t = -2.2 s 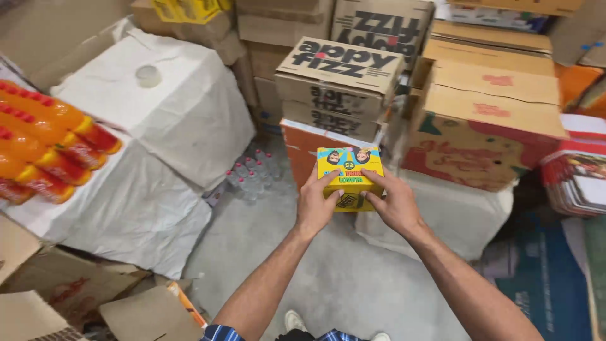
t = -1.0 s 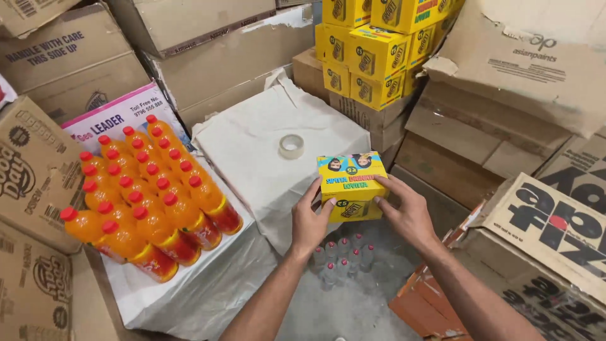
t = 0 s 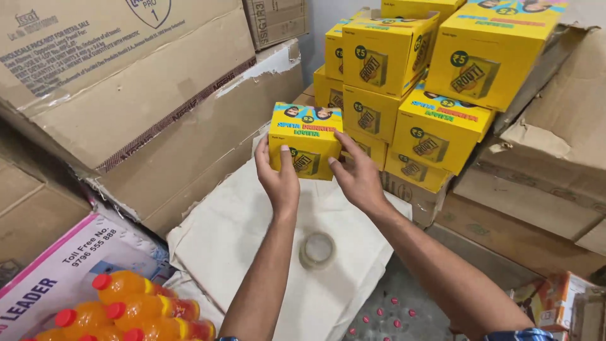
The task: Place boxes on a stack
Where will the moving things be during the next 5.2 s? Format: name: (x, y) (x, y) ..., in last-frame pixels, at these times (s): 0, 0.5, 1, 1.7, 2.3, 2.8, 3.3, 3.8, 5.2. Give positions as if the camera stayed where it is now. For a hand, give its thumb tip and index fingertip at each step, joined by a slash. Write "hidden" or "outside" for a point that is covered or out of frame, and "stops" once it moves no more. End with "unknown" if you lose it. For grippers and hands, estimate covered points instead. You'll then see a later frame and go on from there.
yellow Frooti box: (306, 140) outside outside outside (344, 8) (344, 8) hidden hidden hidden
left hand: (286, 146)/(269, 133) (242, 7)/(240, 1) outside (319, 7)/(325, 17) (295, 71)/(290, 40) (292, 159)/(285, 121) (370, 291)/(352, 244) outside unknown
right hand: (331, 162)/(334, 133) (315, 4)/outside outside outside (337, 23)/outside (341, 146)/(336, 114) (429, 272)/(415, 217) outside/(502, 338) unknown

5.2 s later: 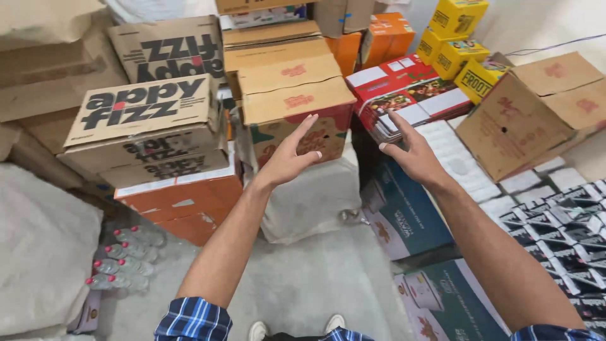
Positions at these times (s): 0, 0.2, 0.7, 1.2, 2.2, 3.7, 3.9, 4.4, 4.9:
yellow Frooti box: (458, 16) (458, 16) (458, 16) (458, 16) (458, 10) (445, 74) (445, 100) (433, 147) (338, 185)
left hand: (320, 156)/(318, 115) (370, 143)/(372, 105) (419, 98)/(431, 67) (429, 56)/(437, 30) (469, 12)/outside (439, 67)/(446, 49) (441, 93)/(449, 75) (436, 153)/(437, 134) (336, 208)/(331, 185)
right hand: (380, 144)/(388, 107) (433, 141)/(444, 108) (470, 105)/(485, 80) (460, 62)/(475, 45) (471, 5)/outside (466, 82)/(476, 51) (470, 112)/(475, 84) (469, 160)/(466, 130) (375, 197)/(362, 169)

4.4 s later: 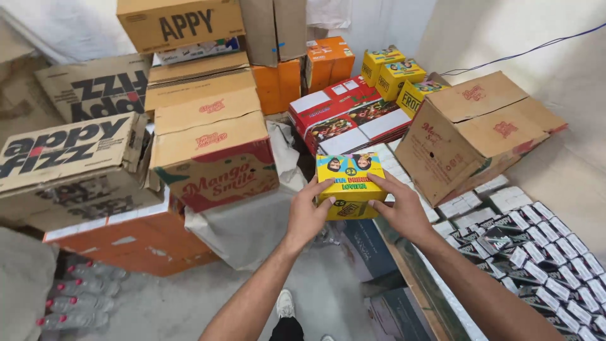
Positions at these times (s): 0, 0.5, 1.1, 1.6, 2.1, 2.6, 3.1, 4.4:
yellow Frooti box: (349, 185) (238, 240) outside outside outside outside outside outside
left hand: (332, 200)/(335, 179) (220, 268)/(215, 243) outside outside outside outside outside outside
right hand: (373, 204)/(368, 172) (266, 252)/(249, 223) outside outside outside outside outside outside

